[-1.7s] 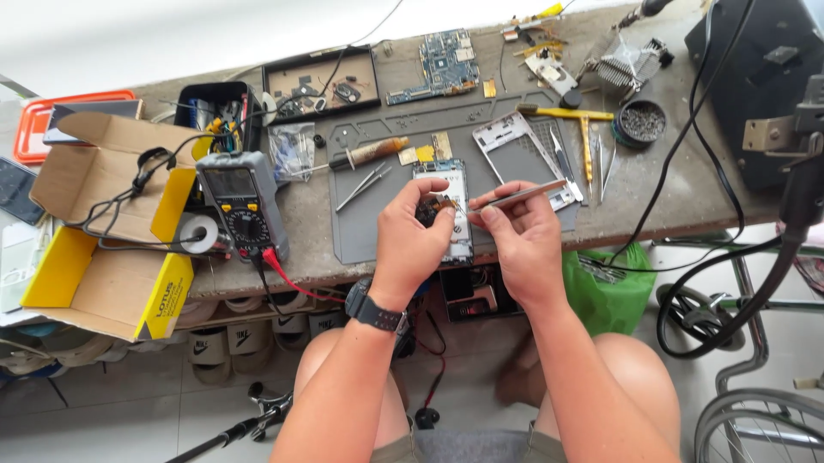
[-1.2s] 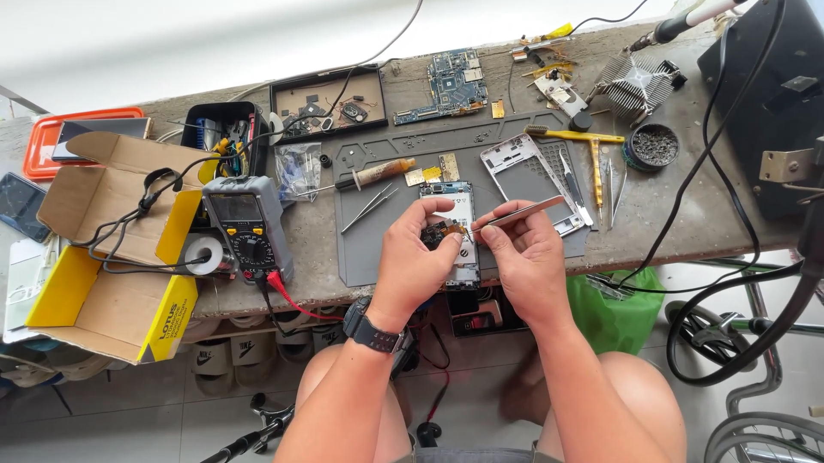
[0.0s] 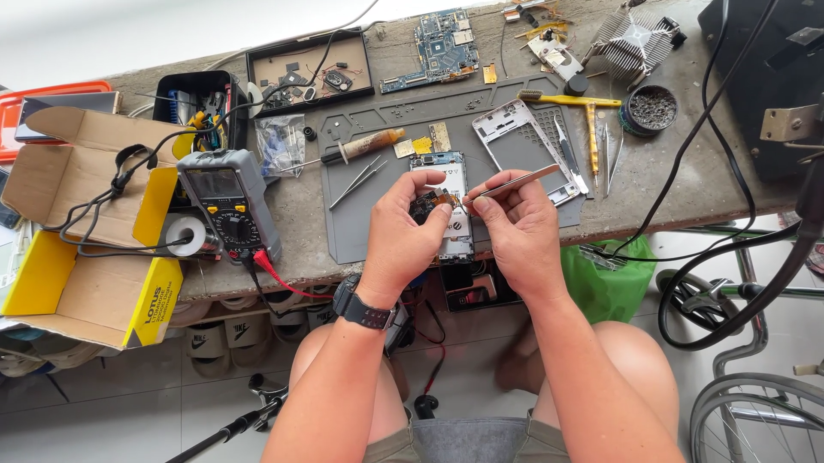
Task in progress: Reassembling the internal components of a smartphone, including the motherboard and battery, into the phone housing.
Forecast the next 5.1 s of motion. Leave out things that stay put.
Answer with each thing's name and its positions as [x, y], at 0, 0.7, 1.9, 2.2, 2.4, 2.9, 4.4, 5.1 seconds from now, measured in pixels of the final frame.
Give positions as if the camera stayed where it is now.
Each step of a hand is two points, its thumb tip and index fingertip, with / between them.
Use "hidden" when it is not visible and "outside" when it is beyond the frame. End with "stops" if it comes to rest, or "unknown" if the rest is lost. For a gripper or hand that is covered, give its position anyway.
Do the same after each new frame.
left hand: [443, 206]/[444, 176] [443, 208]/[446, 177] [447, 208]/[449, 182] [451, 208]/[455, 183] stops

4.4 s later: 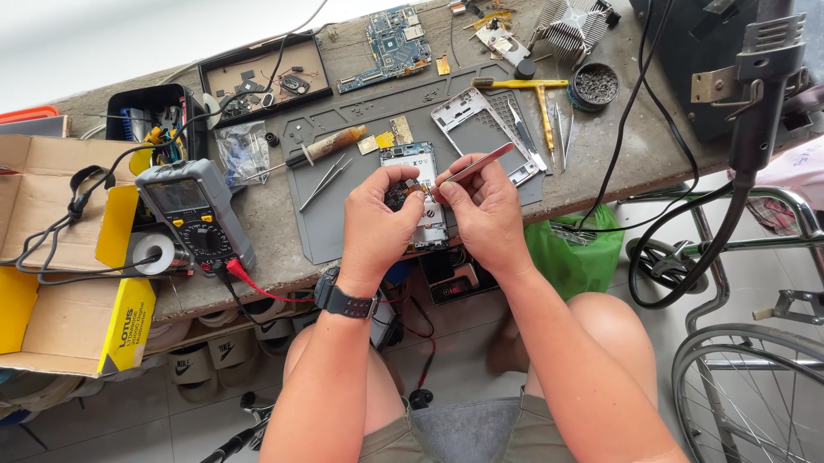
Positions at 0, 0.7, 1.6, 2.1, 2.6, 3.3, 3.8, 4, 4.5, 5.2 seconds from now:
wide flat metal tweezers: [474, 167] [474, 167] [484, 162] [476, 169] [563, 139] [585, 118] [544, 141] stops
left hand: [416, 196]/[420, 174] [416, 198]/[419, 176] [412, 193]/[414, 170] [413, 192]/[415, 169] [429, 189]/[417, 172] [432, 191]/[421, 173] [430, 192]/[420, 172] [416, 193]/[421, 168] stops
right hand: [443, 182]/[452, 171] [443, 182]/[452, 172] [453, 176]/[463, 162] [444, 179]/[453, 169] [553, 134]/[545, 130] [593, 139]/[600, 127] [555, 160]/[553, 145] [543, 164]/[550, 156] [450, 196]/[448, 195] [451, 200]/[443, 192]

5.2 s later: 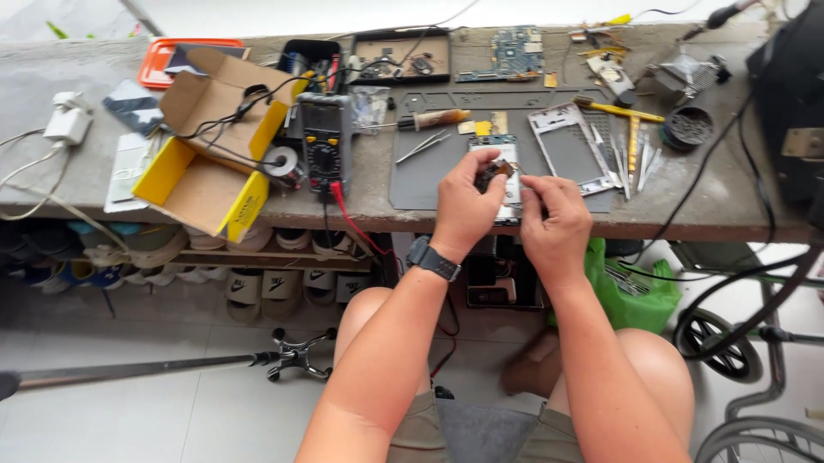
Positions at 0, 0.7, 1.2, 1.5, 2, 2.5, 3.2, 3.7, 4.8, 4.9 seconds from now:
small phone circuit board: [493, 174] [493, 179] [495, 178] [495, 178] [498, 184] [497, 188] [493, 200] [501, 221] stops
left hand: [500, 176]/[499, 151] [503, 183]/[504, 158] [504, 182]/[506, 156] [505, 179]/[506, 154] [510, 184]/[514, 168] [509, 190]/[513, 165] [508, 201]/[515, 191] [509, 230]/[514, 217] [517, 209]/[516, 188] [493, 183]/[493, 171]
right hand: [527, 187]/[523, 178] [527, 179]/[520, 172] [536, 177]/[528, 174] [538, 179]/[530, 177] [550, 181]/[540, 178] [544, 184]/[538, 178] [543, 193]/[534, 179] [545, 193]/[537, 181] [543, 194]/[535, 183] [547, 194]/[546, 182]

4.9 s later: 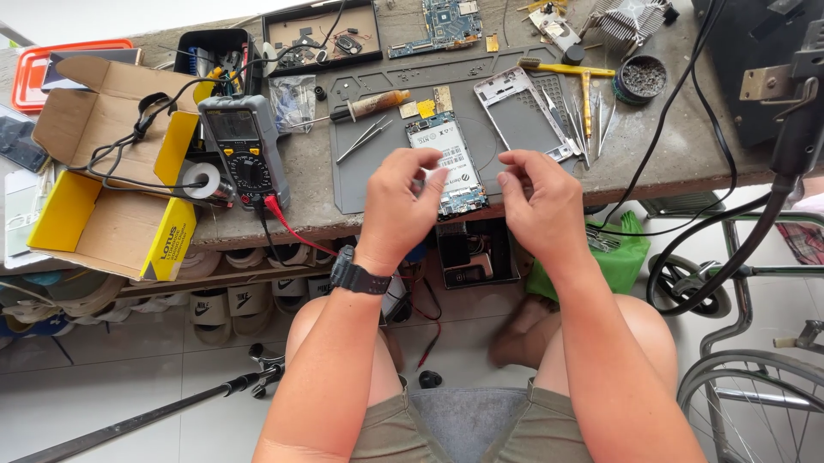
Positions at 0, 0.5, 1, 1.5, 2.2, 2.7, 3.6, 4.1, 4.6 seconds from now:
small phone circuit board: [463, 201] [463, 201] [468, 192] [472, 188] [508, 190] [498, 237] [436, 163] [435, 168] [454, 172]
open smartphone with white battery: [447, 163] [447, 163] [448, 163] [450, 158] [465, 180] [464, 261] [430, 212] [425, 214] [447, 216]
left hand: [445, 170]/[443, 157] [412, 169]/[423, 158] [418, 177]/[426, 163] [437, 186]/[429, 163] [407, 176]/[402, 157] [463, 260]/[462, 231] [438, 182]/[418, 137] [436, 184]/[419, 144] [476, 195]/[450, 133]
right hand: [504, 173]/[501, 160] [483, 214]/[501, 177] [501, 200]/[494, 187] [504, 179]/[490, 175] [533, 161]/[521, 165] [487, 204]/[474, 210] [480, 160]/[475, 166] [468, 168]/[465, 152] [485, 175]/[480, 164]

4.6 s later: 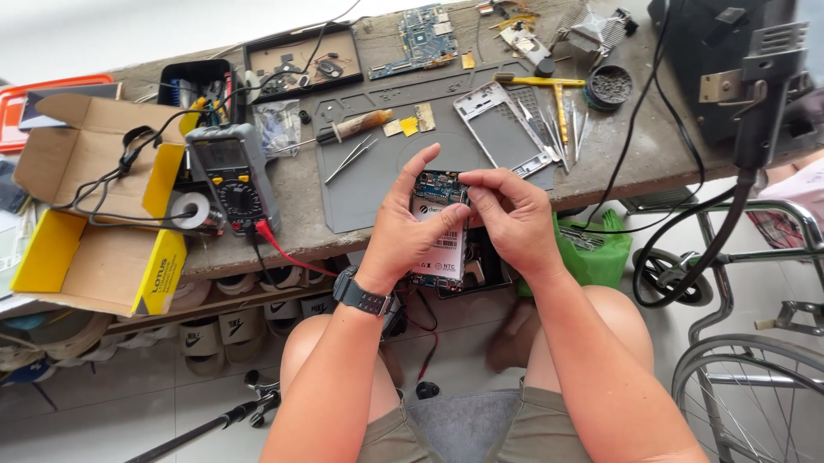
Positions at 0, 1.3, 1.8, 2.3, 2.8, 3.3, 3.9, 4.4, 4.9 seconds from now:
small phone circuit board: [440, 186] [353, 214] [350, 227] [389, 210] [458, 192] [479, 189] [468, 188] [458, 188] [461, 186]
slim pointed metal tweezers: [350, 158] [340, 166] [394, 164] [454, 162] [521, 162] [542, 164] [533, 161] [522, 160] [525, 159]
open smartphone with white battery: [438, 230] [354, 262] [347, 274] [384, 258] [447, 238] [465, 236] [455, 236] stops
left hand: [464, 207]/[434, 149] [376, 238]/[350, 197] [361, 257]/[349, 207] [399, 240]/[390, 191] [467, 218]/[462, 174] [491, 214]/[485, 168] [483, 207]/[473, 166] [475, 210]/[465, 167] [479, 209]/[464, 168]
right hand: [471, 187]/[465, 178] [385, 207]/[336, 171] [360, 153]/[356, 152] [452, 170]/[452, 147] [515, 169]/[512, 151] [535, 169]/[536, 156] [526, 167]/[527, 157] [513, 168]/[515, 156] [516, 168]/[518, 156]

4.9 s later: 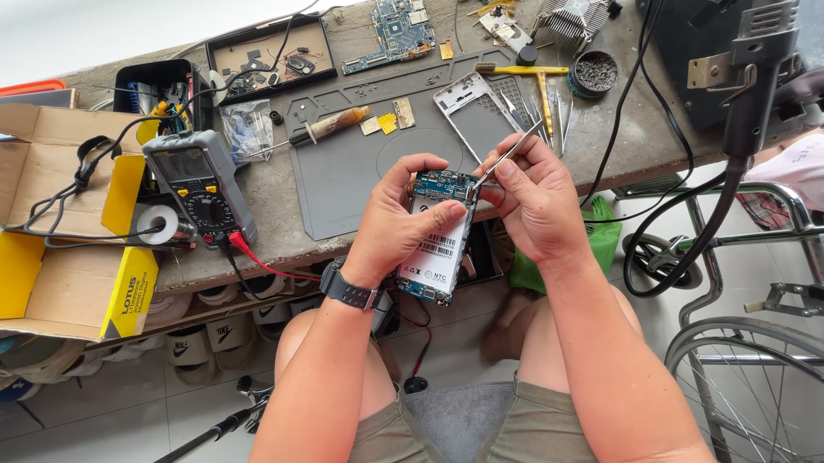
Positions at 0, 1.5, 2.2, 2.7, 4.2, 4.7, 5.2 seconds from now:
small phone circuit board: [443, 185] [440, 182] [453, 175] [446, 175] [461, 180] [461, 193] [465, 195]
slim pointed metal tweezers: [509, 154] [501, 174] [505, 164] [502, 169] [547, 146] [541, 180] [538, 185]
open smartphone with white battery: [434, 237] [435, 231] [454, 226] [443, 222] [446, 215] [441, 227] [445, 226]
left hand: [462, 209]/[445, 166] [455, 192]/[443, 161] [451, 215]/[436, 146] [446, 193]/[433, 149] [449, 193]/[438, 156] [443, 205]/[433, 162] [451, 206]/[444, 164]
right hand: [499, 165]/[501, 152] [457, 180]/[462, 169] [465, 168]/[464, 164] [468, 171]/[473, 161] [531, 152]/[540, 141] [508, 183]/[523, 178] [509, 190]/[519, 185]

